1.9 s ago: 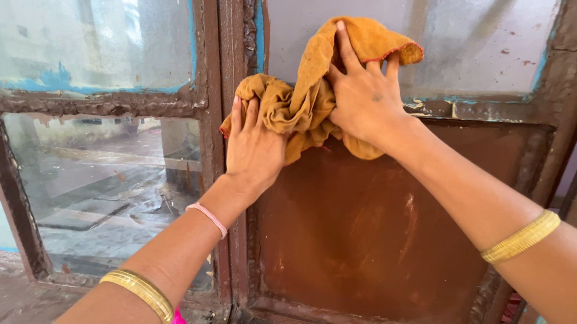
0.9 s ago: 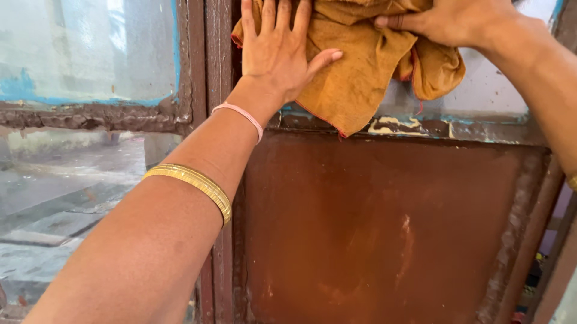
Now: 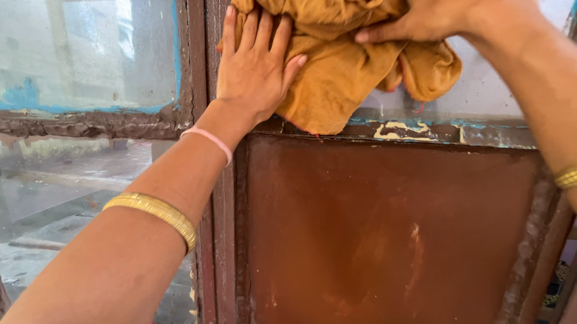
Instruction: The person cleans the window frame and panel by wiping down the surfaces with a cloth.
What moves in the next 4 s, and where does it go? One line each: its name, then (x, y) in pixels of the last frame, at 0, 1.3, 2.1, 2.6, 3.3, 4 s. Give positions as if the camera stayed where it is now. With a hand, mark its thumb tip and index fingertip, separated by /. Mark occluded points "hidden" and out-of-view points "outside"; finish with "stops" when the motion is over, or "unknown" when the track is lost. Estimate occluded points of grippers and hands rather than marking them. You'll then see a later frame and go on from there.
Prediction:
mustard yellow cloth: (343, 50) (368, 53) (371, 120) (353, 200) (381, 296) (375, 240)
left hand: (304, 56)/(283, 14) (352, 64)/(311, 10) (310, 132)/(305, 106) (299, 211)/(295, 180) (360, 321)/(345, 272) (360, 249)/(330, 210)
right hand: (363, 43)/(387, 5) (388, 59)/outside (388, 129)/(414, 59) (367, 201)/(382, 150) (407, 313)/(414, 247) (380, 245)/(403, 199)

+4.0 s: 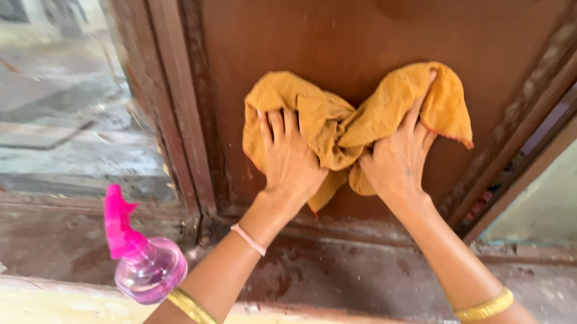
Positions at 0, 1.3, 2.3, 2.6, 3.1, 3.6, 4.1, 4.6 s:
mustard yellow cloth: (350, 135) (358, 126) (318, 122) (319, 165) (390, 179) (393, 188) (363, 176) (333, 128)
left hand: (334, 145)/(303, 103) (326, 130)/(307, 106) (289, 130)/(279, 97) (314, 172)/(286, 145) (368, 188)/(352, 159) (366, 189)/(382, 165) (328, 168)/(335, 152) (290, 128)/(271, 102)
right hand: (355, 142)/(386, 89) (366, 128)/(413, 94) (332, 136)/(352, 95) (329, 173)/(339, 127) (394, 185)/(414, 155) (382, 207)/(402, 182) (366, 195)/(394, 158) (341, 141)/(371, 99)

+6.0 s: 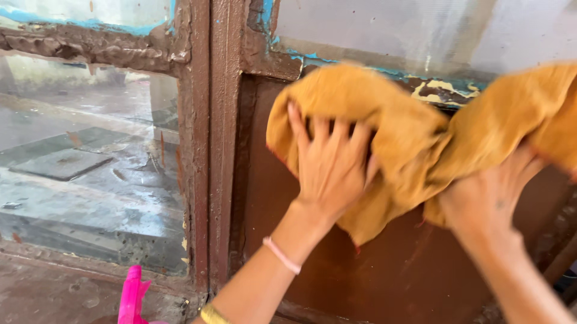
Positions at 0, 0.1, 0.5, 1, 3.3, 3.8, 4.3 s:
mustard yellow cloth: (424, 144) (433, 127) (455, 59) (517, 10) (480, 14) (456, 30) (430, 47)
left hand: (373, 150)/(366, 125) (389, 131)/(374, 102) (431, 53)/outside outside unknown
right hand: (433, 152)/(464, 122) (449, 131)/(483, 97) (495, 50)/(526, 3) outside outside unknown

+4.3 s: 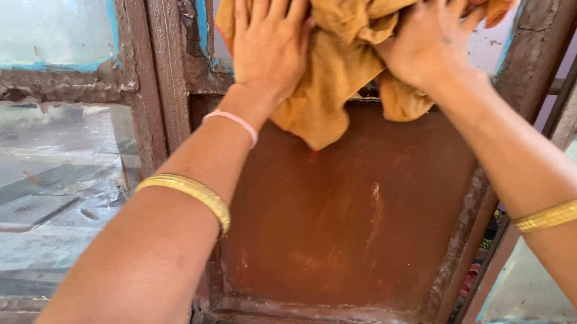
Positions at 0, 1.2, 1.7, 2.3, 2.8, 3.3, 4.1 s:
mustard yellow cloth: (343, 50) (298, 31) (304, 20) (301, 14) (289, 19) outside (318, 8)

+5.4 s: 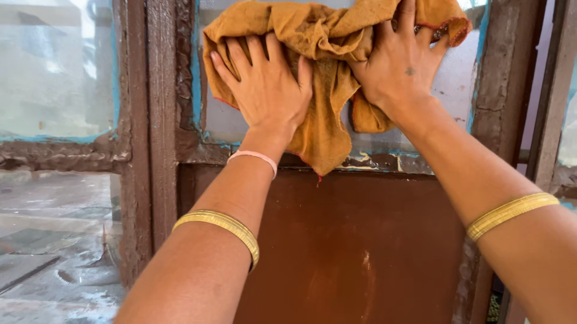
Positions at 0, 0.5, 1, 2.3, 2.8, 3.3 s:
mustard yellow cloth: (329, 61) (328, 81) (323, 98) (277, 70) (304, 74) (334, 78)
left hand: (304, 59)/(266, 34) (302, 79)/(268, 51) (298, 100)/(264, 71) (264, 43)/(225, 8) unknown
right hand: (342, 47)/(378, 2) (342, 70)/(387, 20) (339, 89)/(378, 35) (293, 41)/(314, 44) unknown

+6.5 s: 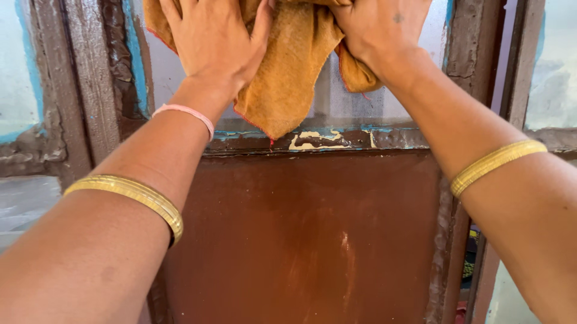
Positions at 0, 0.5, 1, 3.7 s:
mustard yellow cloth: hidden hidden (282, 78) (239, 2)

